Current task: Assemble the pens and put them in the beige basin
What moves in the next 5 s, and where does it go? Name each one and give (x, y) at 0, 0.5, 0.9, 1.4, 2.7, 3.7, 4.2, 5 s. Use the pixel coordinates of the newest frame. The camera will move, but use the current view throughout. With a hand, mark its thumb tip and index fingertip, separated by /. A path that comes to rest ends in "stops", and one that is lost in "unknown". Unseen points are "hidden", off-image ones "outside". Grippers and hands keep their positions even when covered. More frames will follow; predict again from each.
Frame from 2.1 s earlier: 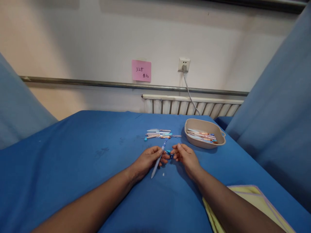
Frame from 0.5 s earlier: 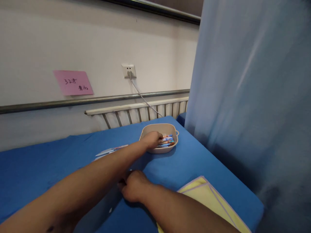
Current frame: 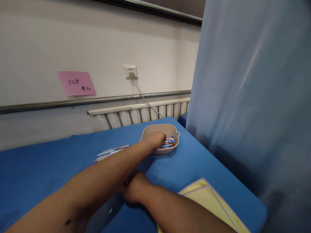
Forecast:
peach pen barrel: (89, 176) (89, 176) (89, 176) (99, 171) (108, 172) stops
left hand: (166, 143)/(165, 142) (101, 170)/(105, 168) (83, 188)/(89, 184) (96, 179)/(100, 173) (90, 182)/(92, 173) (86, 176)/(92, 171) (92, 174)/(95, 174) (97, 174)/(101, 169)
right hand: (119, 186)/(119, 184) (120, 189)/(118, 191) (116, 190)/(119, 192) (114, 190)/(120, 192) (116, 194)/(119, 195) (115, 195)/(119, 196) (115, 195)/(118, 197) (117, 198)/(117, 200)

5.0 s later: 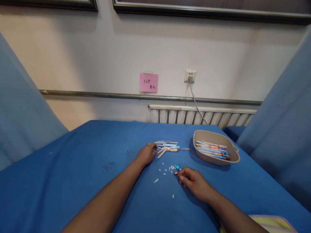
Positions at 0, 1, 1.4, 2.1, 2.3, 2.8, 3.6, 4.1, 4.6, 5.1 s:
white pen refill: hidden hidden (169, 156) (188, 162) (191, 161) (192, 162) (190, 163) (192, 161) stops
left hand: (157, 151)/(158, 148) (159, 152)/(159, 152) (164, 160)/(163, 162) (170, 157)/(168, 160) (172, 159)/(170, 162) (174, 161)/(173, 164) (178, 165)/(176, 168) (173, 159)/(175, 162) (176, 165)/(175, 162) (179, 170)/(176, 166)
right hand: (179, 178)/(177, 178) (179, 176)/(178, 178) (177, 172)/(177, 170) (186, 159)/(182, 163) (190, 160)/(186, 162) (190, 160)/(187, 162) (187, 162)/(183, 164) (189, 160)/(187, 161) stops

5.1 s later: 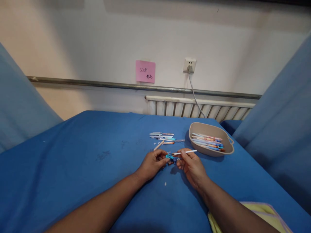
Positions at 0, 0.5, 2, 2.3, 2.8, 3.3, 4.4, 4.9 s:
white pen refill: (185, 152) (185, 152) (187, 151) (188, 150) (188, 150) (185, 151) (181, 154) (178, 160)
pale pink pen barrel: hidden hidden (168, 153) (168, 153) (167, 153) (168, 157) (174, 165) (174, 168)
turquoise pen cap: (168, 157) (167, 157) hidden hidden hidden hidden (156, 151) (156, 151)
left hand: (171, 160)/(168, 157) (170, 161)/(170, 159) (166, 155)/(169, 155) (165, 155)/(169, 155) (166, 155)/(168, 154) (168, 158)/(171, 160) (177, 169)/(176, 168) (177, 168)/(178, 169)
right hand: (183, 151)/(180, 153) (182, 151)/(180, 153) (184, 149)/(182, 151) (185, 149)/(182, 150) (185, 148)/(182, 150) (181, 150)/(178, 153) (188, 149)/(187, 140) (181, 152)/(178, 149)

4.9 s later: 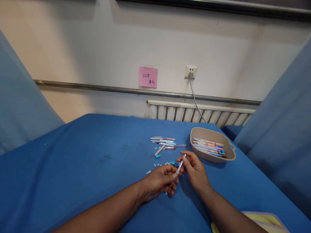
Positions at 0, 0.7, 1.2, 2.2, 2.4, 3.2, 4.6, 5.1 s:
white pen refill: (181, 165) (168, 153) (158, 147) (170, 157) (172, 160) (168, 166) hidden hidden
pale pink pen barrel: (176, 174) (162, 166) (151, 159) (161, 160) (162, 162) (162, 166) (163, 168) (165, 168)
translucent pen front section: (181, 146) (181, 146) (177, 146) (184, 154) (184, 159) (182, 167) (176, 169) (176, 169)
left hand: (179, 173)/(180, 174) (166, 160)/(169, 158) (156, 152)/(159, 150) (166, 160)/(170, 160) (167, 164)/(172, 164) (170, 169)/(170, 169) stops
right hand: (184, 158)/(181, 154) (181, 158)/(179, 153) (180, 149)/(178, 142) (184, 152)/(184, 158) (182, 157)/(184, 162) (177, 171)/(178, 169) (175, 172)/(175, 172) (174, 172)/(174, 172)

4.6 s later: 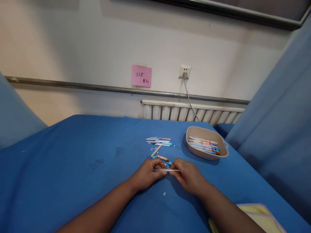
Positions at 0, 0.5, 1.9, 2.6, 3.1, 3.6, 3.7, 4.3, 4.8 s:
pale pink pen barrel: (161, 170) (162, 170) (163, 170) (165, 170) (171, 161) (168, 172) (168, 173) (182, 142) hidden
translucent pen front section: (173, 170) (173, 170) (171, 171) (177, 162) (181, 156) (182, 156) (181, 155) (189, 133) hidden
left hand: (167, 172)/(166, 174) (168, 172)/(168, 173) (168, 173)/(169, 172) (168, 172)/(168, 172) (169, 163)/(168, 172) (172, 163)/(176, 175) (173, 164)/(175, 175) (184, 146)/(181, 148) (202, 136)/(201, 136)
right hand: (173, 173)/(173, 173) (172, 173)/(172, 174) (172, 173)/(171, 173) (172, 173)/(172, 176) (182, 155)/(179, 153) (174, 164)/(174, 163) (173, 163)/(174, 164) (184, 146)/(173, 155) (169, 154)/(168, 161)

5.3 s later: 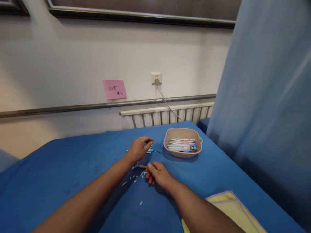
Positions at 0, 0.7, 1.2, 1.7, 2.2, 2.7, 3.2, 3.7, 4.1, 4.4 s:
orange pen section with brown end: (142, 166) (142, 166) (142, 166) (142, 166) (142, 166) (143, 170) (144, 173) (141, 170) (140, 169) (137, 170)
white pen refill: hidden hidden hidden hidden hidden (146, 171) (155, 164) stops
left hand: (153, 142)/(154, 142) (128, 176)/(133, 170) (128, 174)/(133, 168) (138, 155)/(140, 155) (137, 160)/(137, 162) (139, 179)/(144, 175) (143, 175)/(145, 173) (138, 172)/(140, 172) stops
right hand: (146, 163)/(146, 172) (149, 167)/(151, 170) (153, 170)/(150, 167) (151, 172)/(148, 171) (151, 170)/(149, 171) (146, 167)/(145, 170) (157, 158)/(156, 162) stops

